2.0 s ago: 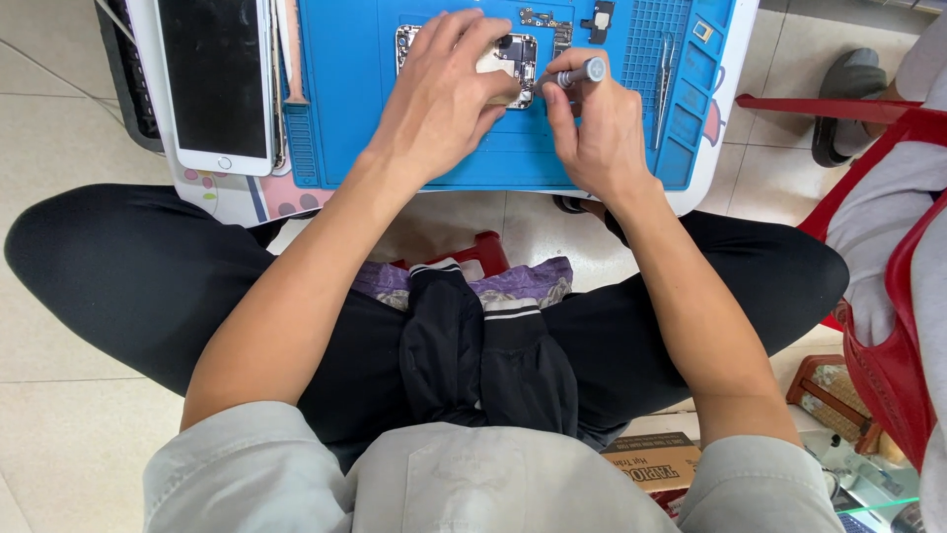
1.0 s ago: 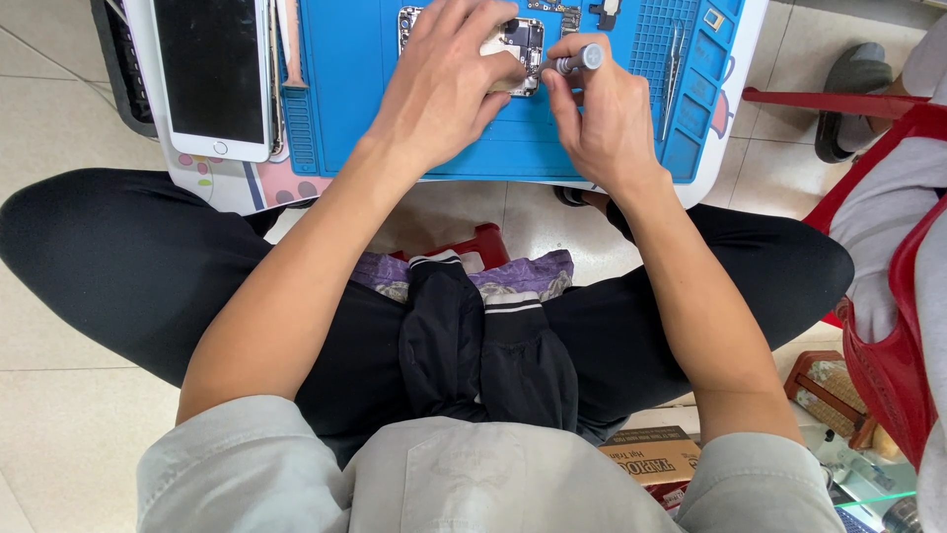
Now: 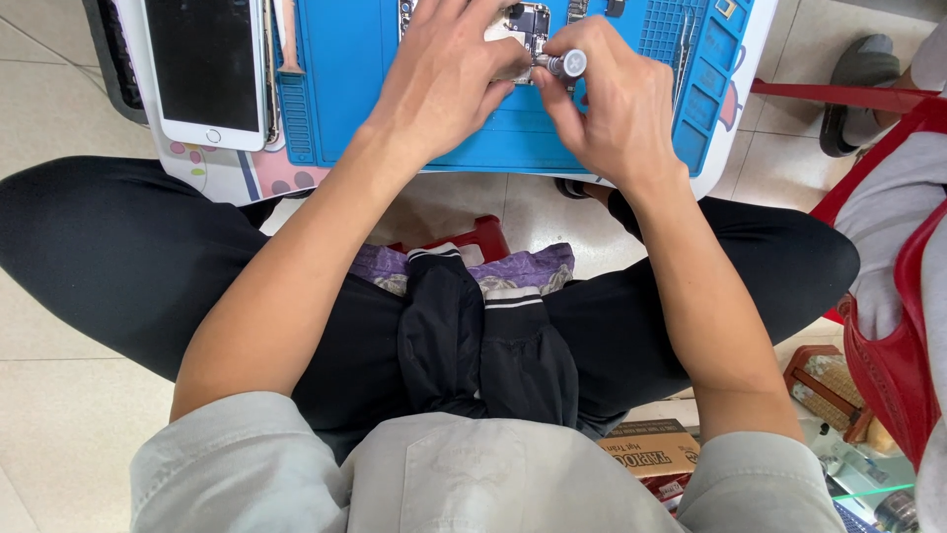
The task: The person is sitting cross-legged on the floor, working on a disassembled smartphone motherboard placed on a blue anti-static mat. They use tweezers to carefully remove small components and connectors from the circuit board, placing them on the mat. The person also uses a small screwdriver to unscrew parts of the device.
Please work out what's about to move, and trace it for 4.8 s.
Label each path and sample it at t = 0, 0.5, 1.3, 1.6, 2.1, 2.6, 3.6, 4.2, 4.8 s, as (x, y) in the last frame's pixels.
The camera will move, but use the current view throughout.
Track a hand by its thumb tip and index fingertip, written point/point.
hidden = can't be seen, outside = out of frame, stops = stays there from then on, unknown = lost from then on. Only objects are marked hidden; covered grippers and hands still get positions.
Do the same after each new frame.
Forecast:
small gray screwdriver: (562, 64) (552, 53) (552, 61) (550, 58) (550, 48) (549, 60) (547, 61) (545, 61) (560, 62)
right hand: (540, 64)/(556, 54) (535, 33)/(560, 41) (563, 65)/(561, 51) (563, 55)/(561, 46) (541, 44)/(578, 57) (568, 48)/(566, 36) (562, 40)/(566, 37) (560, 38)/(557, 26) (595, 41)/(573, 20)

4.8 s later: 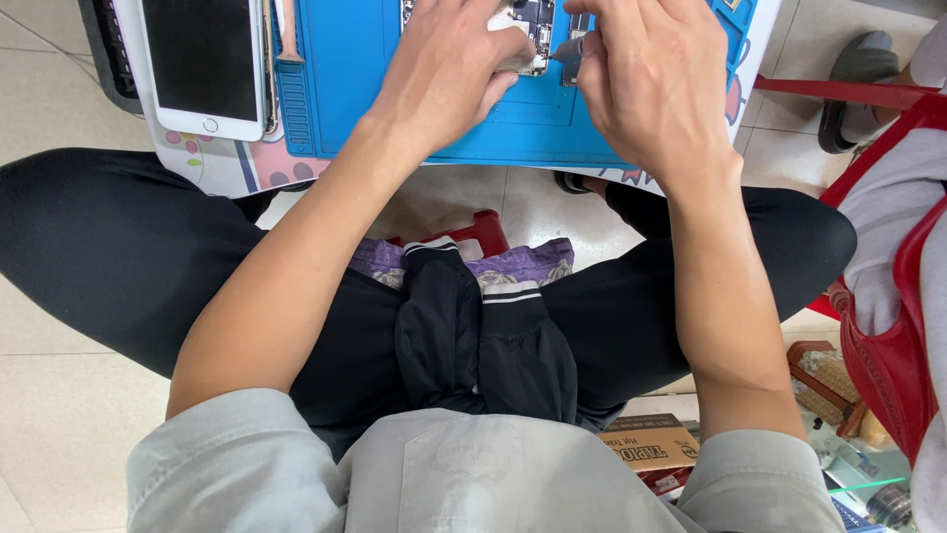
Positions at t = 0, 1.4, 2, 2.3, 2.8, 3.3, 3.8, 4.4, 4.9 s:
small gray screwdriver: (568, 52) (549, 61) (554, 63) stops
right hand: (603, 30)/(582, 9) (574, 41)/(548, 39) (568, 50)/(565, 40) (566, 52)/(564, 40) (569, 51)/(564, 41) (570, 51)/(565, 43) (580, 54)/(570, 44) (569, 54)/(572, 30) (588, 47)/(576, 31)

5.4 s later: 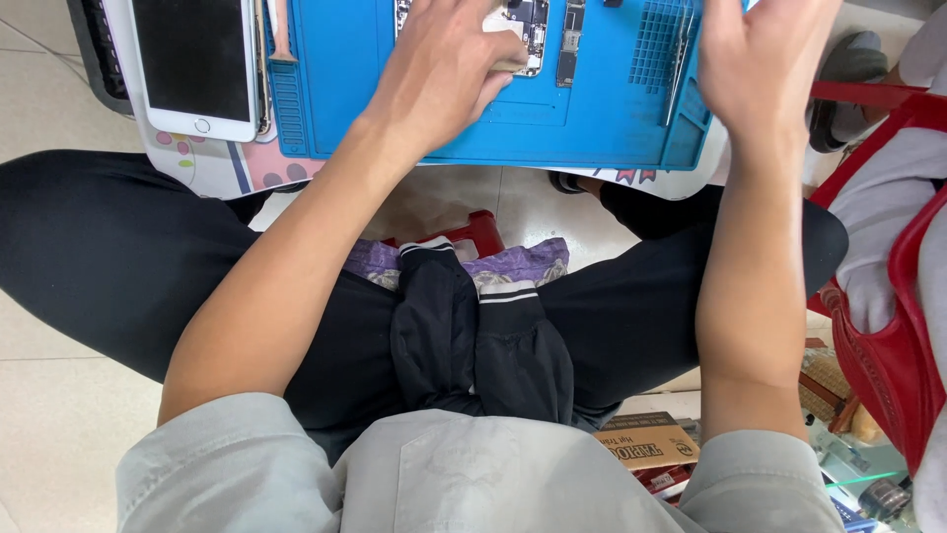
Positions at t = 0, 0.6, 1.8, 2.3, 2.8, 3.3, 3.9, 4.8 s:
curved metal tweezers: (676, 68) (676, 68) (693, 48) (707, 41) (685, 83) (745, 28) outside (575, 10)
right hand: outside/(767, 13) outside (687, 62)/(699, 43) (709, 46)/(705, 33) (704, 63)/(712, 64) (703, 32)/(698, 37) (577, 4)/(578, 3) (541, 23)/(549, 27)

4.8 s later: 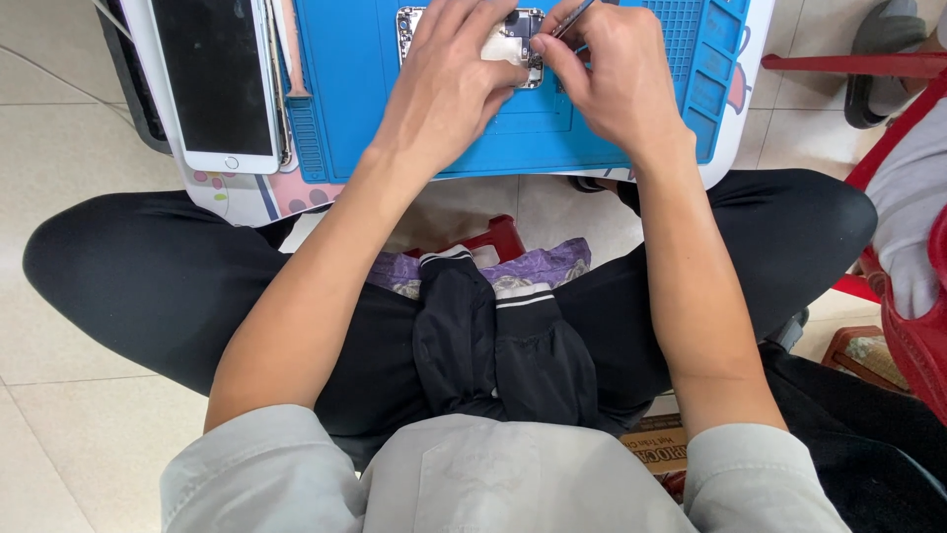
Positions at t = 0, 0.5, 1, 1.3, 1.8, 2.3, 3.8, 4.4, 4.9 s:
curved metal tweezers: (570, 19) (567, 23) (565, 27) (566, 26) (578, 13) (593, 12) (630, 61) (618, 54) (595, 67)
left hand: (525, 74)/(527, 73) (523, 74)/(524, 73) (524, 74)/(525, 73) (528, 74)/(523, 72) (523, 82)/(528, 72) (530, 65)/(518, 59) (517, 89)/(509, 87) (522, 92)/(513, 91) (495, 95)/(484, 64)
right hand: (537, 36)/(545, 38) (537, 36)/(546, 42) (540, 35)/(550, 43) (545, 33)/(551, 46) (545, 30)/(546, 46) (555, 21)/(556, 33) (565, 57)/(564, 78) (554, 51)/(549, 86) (537, 63)/(531, 84)

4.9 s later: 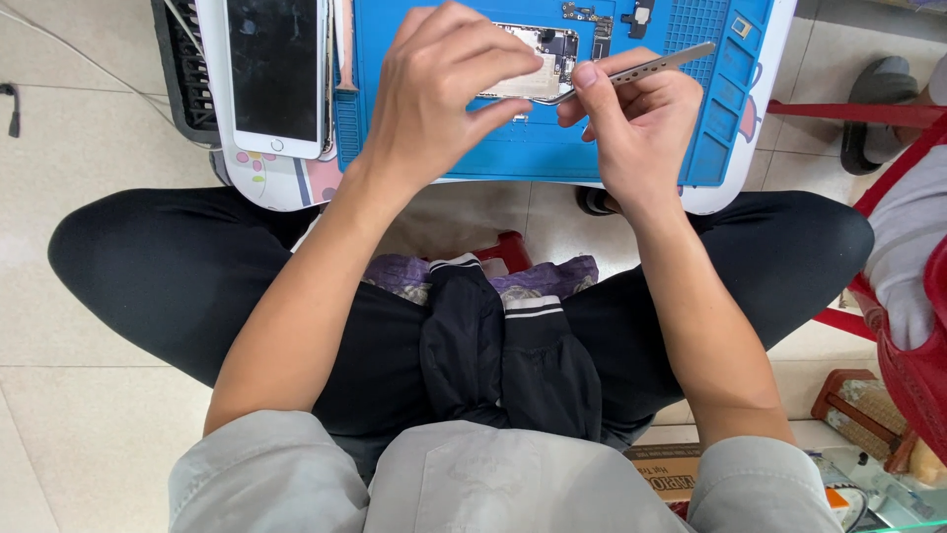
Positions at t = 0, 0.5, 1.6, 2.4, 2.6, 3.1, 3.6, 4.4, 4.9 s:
curved metal tweezers: (630, 74) (494, 145) (553, 126) (613, 87) (620, 84) (615, 83) (618, 80) (626, 83) (653, 65)
left hand: (532, 97)/(527, 65) (460, 44)/(457, 28) unknown
right hand: (578, 66)/(568, 87) (461, 135)/(457, 140) (519, 113)/(520, 115) (587, 79)/(595, 88) (592, 74)/(598, 84) (586, 76)/(596, 83) (588, 72)/(595, 83) (594, 70)/(589, 93) (621, 49)/(605, 77)

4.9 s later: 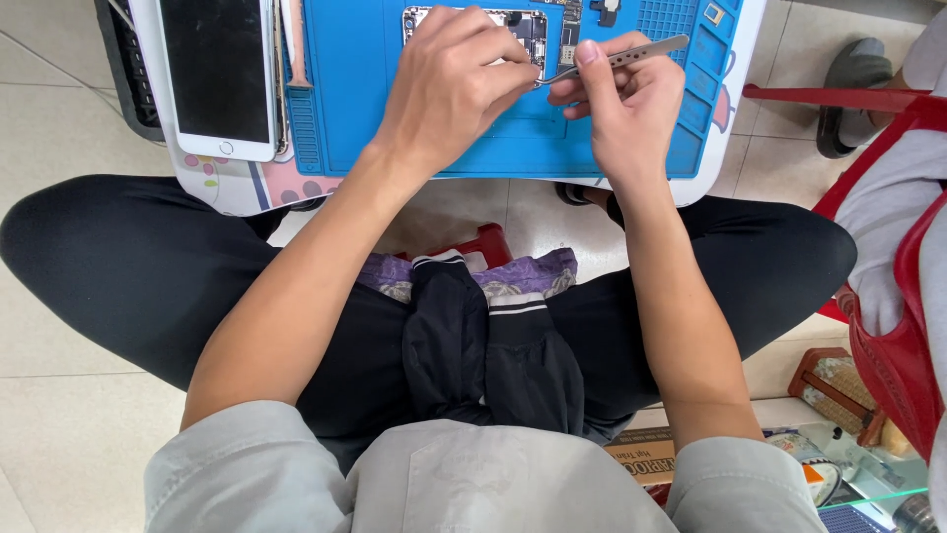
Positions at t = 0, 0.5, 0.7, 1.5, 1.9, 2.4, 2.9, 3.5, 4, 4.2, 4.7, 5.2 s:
curved metal tweezers: (618, 59) (646, 48) (637, 85) (596, 121) (594, 121) (586, 127) (546, 123) (470, 143) (471, 141) (504, 129) (724, 59) (756, 44)
left hand: (541, 70)/(531, 72) (531, 72)/(520, 77) (523, 85)/(519, 77) (506, 87)/(502, 79) (505, 84)/(501, 79) (507, 83)/(501, 79) (444, 40)/(450, 23) (434, 46)/(432, 28) (446, 49)/(445, 28) (465, 51)/(455, 25) (522, 89)/(532, 30) (522, 82)/(560, 2)
right hand: (584, 43)/(570, 72) (612, 32)/(601, 58) (597, 77)/(604, 60) (546, 105)/(559, 103) (544, 104)/(555, 101) (538, 106)/(546, 107) (508, 109)/(508, 113) (437, 134)/(436, 141) (437, 135)/(437, 139) (479, 118)/(479, 123) (707, 38)/(695, 37) (755, 36)/(738, 4)

